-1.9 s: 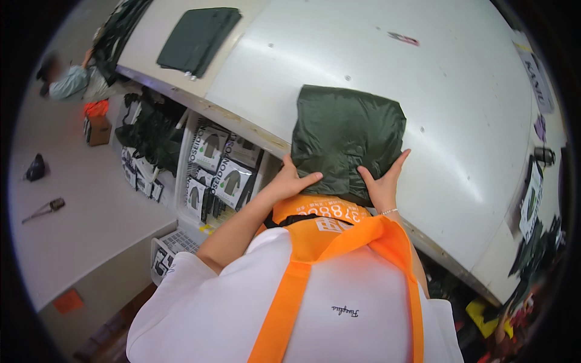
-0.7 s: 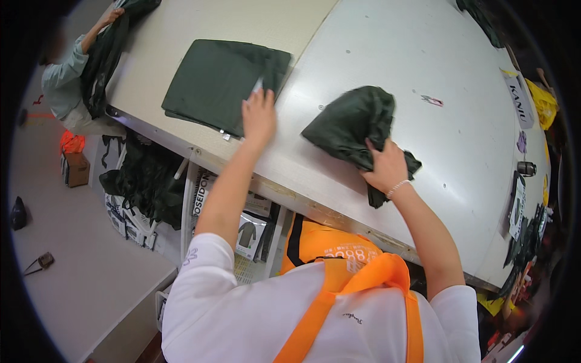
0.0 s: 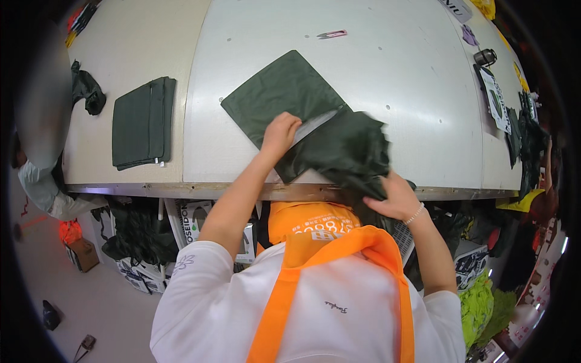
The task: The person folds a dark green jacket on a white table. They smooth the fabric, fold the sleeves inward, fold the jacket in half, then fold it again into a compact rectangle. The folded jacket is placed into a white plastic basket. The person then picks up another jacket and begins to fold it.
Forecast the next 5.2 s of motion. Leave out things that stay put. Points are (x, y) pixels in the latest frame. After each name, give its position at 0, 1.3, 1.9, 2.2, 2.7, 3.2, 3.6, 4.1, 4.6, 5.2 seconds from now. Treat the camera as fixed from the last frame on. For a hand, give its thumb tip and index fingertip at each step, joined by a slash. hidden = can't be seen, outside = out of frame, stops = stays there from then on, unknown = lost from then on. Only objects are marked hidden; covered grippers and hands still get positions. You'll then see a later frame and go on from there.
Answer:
folded dark green jacket: (350, 152) (353, 143) (345, 138) (341, 132) (302, 128) (324, 141) (326, 140) (329, 134) (359, 114) (360, 120)
dark green pouch with printed front: (283, 102) (281, 121) (365, 87) (347, 74) (323, 95) (337, 98) (340, 97) (339, 100) (383, 101) (386, 112)
left hand: (298, 123)/(298, 122) (333, 110)/(324, 102) (302, 143)/(301, 104) (310, 144)/(308, 117) (313, 144)/(310, 134) (339, 154)/(347, 156) (335, 155)/(346, 156) (332, 149)/(341, 149) (355, 144)/(361, 126) (372, 136)/(401, 129)
right hand: (367, 199)/(368, 174) (331, 160)/(333, 147) (355, 108)/(360, 91) (339, 90)/(345, 81) (328, 133)/(322, 111) (321, 105)/(326, 88) (326, 93)/(332, 79) (340, 173)/(335, 161) (355, 137)/(348, 142) (374, 149)/(369, 152)

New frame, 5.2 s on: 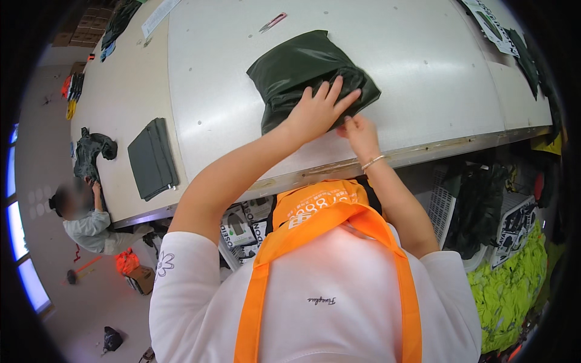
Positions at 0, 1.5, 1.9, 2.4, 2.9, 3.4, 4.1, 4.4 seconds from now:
folded dark green jacket: (313, 95) (346, 86) (351, 106) (368, 91) (381, 103) (378, 104) hidden hidden
dark green pouch with printed front: (309, 80) (314, 77) (324, 82) (329, 86) (342, 104) (335, 119) (336, 124) (327, 129)
left hand: (331, 106)/(356, 87) (352, 92)/(365, 81) (357, 99)/(370, 84) (355, 133)/(363, 122) (372, 134)/(380, 106) (376, 140)/(373, 100) (368, 122)/(371, 105) (348, 108)/(344, 78)
right hand: (345, 118)/(342, 123) (338, 137)/(339, 137) (357, 126)/(356, 124) (366, 139)/(365, 136) (382, 148)/(385, 149) (391, 117)/(393, 98) (370, 106)/(372, 106) (359, 100)/(357, 95)

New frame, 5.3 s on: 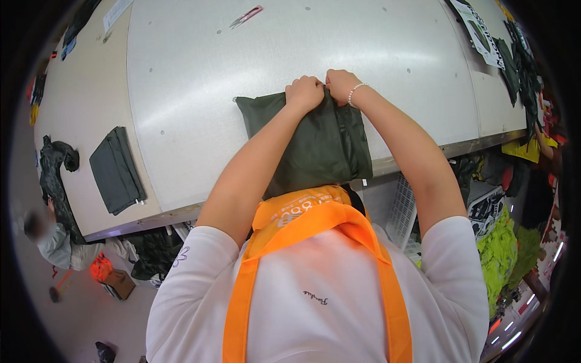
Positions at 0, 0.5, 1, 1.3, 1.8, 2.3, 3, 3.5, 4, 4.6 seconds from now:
dark green pouch with printed front: (309, 141) (307, 139) (300, 135) (301, 134) (314, 142) (293, 160) (206, 272) hidden hidden hidden
left hand: (319, 86)/(317, 86) (322, 82)/(316, 85) (339, 106)/(315, 88) (338, 105)/(313, 91) (361, 165)/(350, 138) (294, 213)/(257, 214) (251, 294)/(245, 295) (329, 231)/(322, 219) (447, 131)/(459, 119) (447, 127)/(455, 118)
right hand: (328, 88)/(332, 85) (339, 105)/(339, 105) (343, 133)/(344, 130) (353, 174)/(354, 172) (403, 149)/(373, 147) (341, 155)/(344, 130) (282, 273)/(276, 261) (374, 226)/(372, 225) (420, 217)/(418, 218) (431, 171)/(431, 172)

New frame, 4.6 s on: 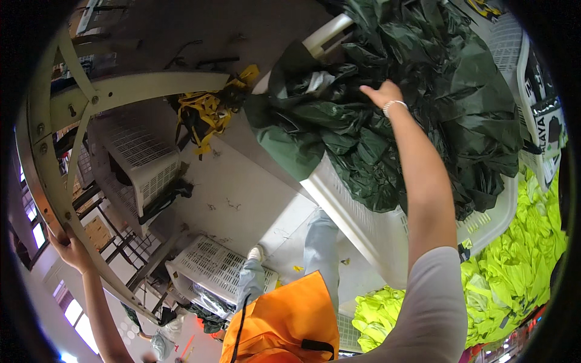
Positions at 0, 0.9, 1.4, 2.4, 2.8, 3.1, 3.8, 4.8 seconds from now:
dark green hooded jacket: (331, 113) hidden hidden hidden hidden outside (93, 233) (88, 233)
pink thread snips: (67, 233) (67, 233) (67, 233) (67, 233) (67, 233) (67, 233) (67, 233) (37, 109)
left hand: (64, 225)/(50, 222) (96, 237)/(53, 208) unknown

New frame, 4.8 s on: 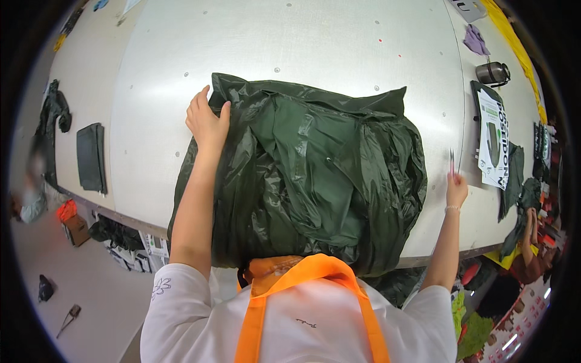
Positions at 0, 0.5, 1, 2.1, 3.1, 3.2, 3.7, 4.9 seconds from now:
dark green hooded jacket: (304, 177) (302, 175) (302, 174) (300, 175) (293, 181) (293, 181) (303, 192) (318, 193)
pink thread snips: (452, 166) (451, 169) (328, 105) (314, 101) (451, 178) (450, 189) (450, 189) hidden
left hand: (224, 100)/(209, 91) (311, 111)/(311, 100) (309, 100)/(308, 99) (311, 97)/(309, 95) (234, 280)/(223, 279) (265, 230)/(269, 230) (321, 189)/(306, 164) (348, 166)/(342, 155)
right hand: (449, 174)/(454, 175) (448, 169)/(452, 169) (332, 108)/(338, 105) (318, 104)/(325, 102) (449, 179)/(455, 178) (423, 167)/(427, 160) (357, 190)/(354, 173) (372, 161)/(374, 150)

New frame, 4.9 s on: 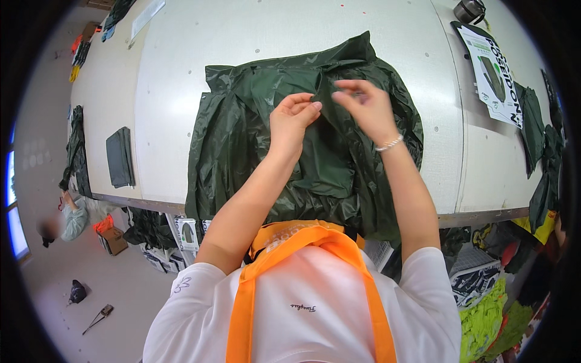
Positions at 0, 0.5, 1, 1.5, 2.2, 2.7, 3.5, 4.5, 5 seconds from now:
dark green hooded jacket: (307, 145) (304, 146) (305, 146) (301, 147) (296, 148) (294, 146) (275, 150) (247, 152) (237, 148)
pink thread snips: hidden (344, 97) (353, 100) (342, 108) (336, 106) (379, 93) (456, 139) stops
left hand: (317, 104)/(311, 98) (320, 106)/(314, 101) (315, 105)/(312, 100) (318, 112)/(320, 108) (324, 115)/(326, 111) (316, 119)/(312, 106) (267, 107)/(267, 106) (239, 127)/(233, 114) (202, 96)/(208, 93)
right hand: (340, 96)/(344, 89) (328, 92)/(328, 101) (351, 85)/(346, 94) (346, 111)/(350, 111) (344, 108)/(353, 108) (374, 92)/(381, 90) (329, 139)/(345, 115) (299, 158)/(300, 143) (315, 146)/(320, 143)

